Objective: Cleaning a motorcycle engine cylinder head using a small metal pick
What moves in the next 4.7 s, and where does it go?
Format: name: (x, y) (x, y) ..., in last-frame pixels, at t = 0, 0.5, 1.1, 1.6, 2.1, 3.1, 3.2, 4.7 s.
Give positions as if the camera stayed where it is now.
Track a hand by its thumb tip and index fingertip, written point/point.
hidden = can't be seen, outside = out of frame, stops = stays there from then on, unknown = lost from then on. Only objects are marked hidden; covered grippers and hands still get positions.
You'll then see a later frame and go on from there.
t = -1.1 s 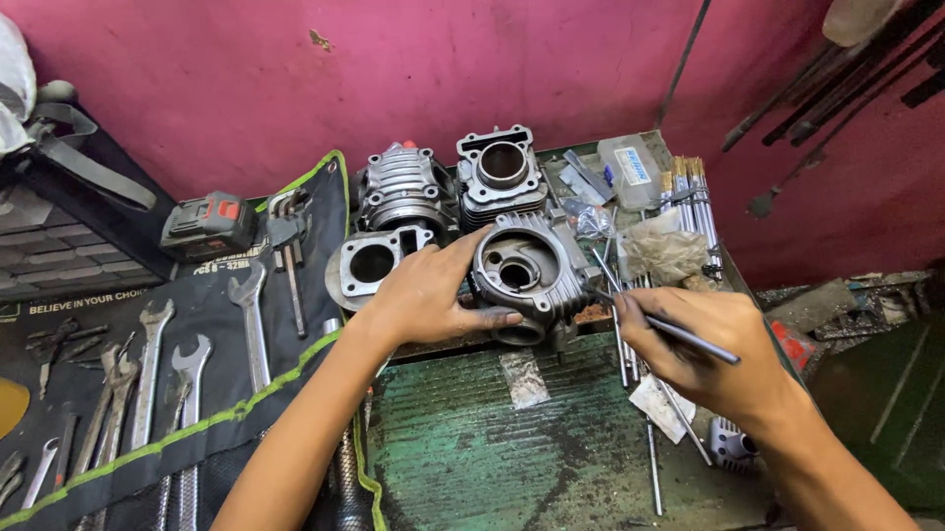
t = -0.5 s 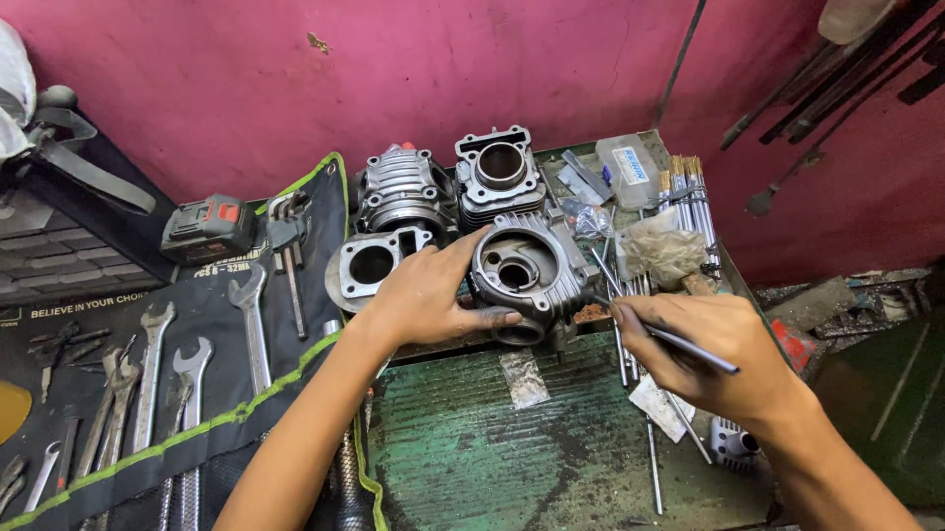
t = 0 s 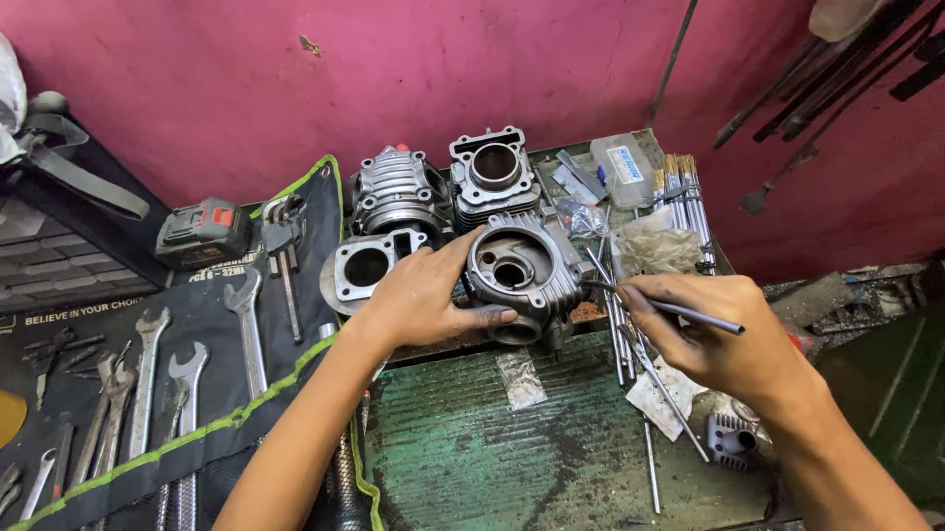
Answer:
thin silver metal pick tool: (664, 307) (660, 318) (675, 330) (660, 326) (669, 322) (674, 324) (674, 320) (622, 360)
right hand: (631, 306)/(627, 290) (625, 319)/(618, 298) (629, 330)/(618, 306) (622, 331)/(607, 304) (631, 331)/(609, 296) (632, 334)/(610, 300) (635, 330)/(614, 299) (603, 344)/(584, 321)

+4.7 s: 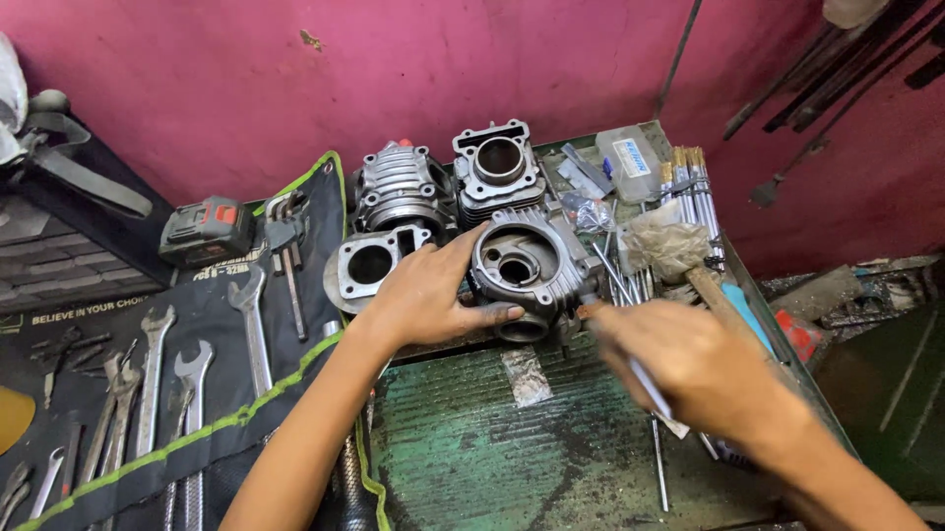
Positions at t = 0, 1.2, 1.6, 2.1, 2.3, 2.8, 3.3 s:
thin silver metal pick tool: (629, 358) (594, 376) (583, 379) (595, 385) (585, 368) (578, 383) (595, 381)
right hand: (610, 343)/(591, 319) (583, 365)/(566, 331) (576, 360)/(566, 329) (578, 367)/(570, 333) (571, 351)/(572, 321) (569, 363)/(556, 327) (582, 368)/(574, 331)

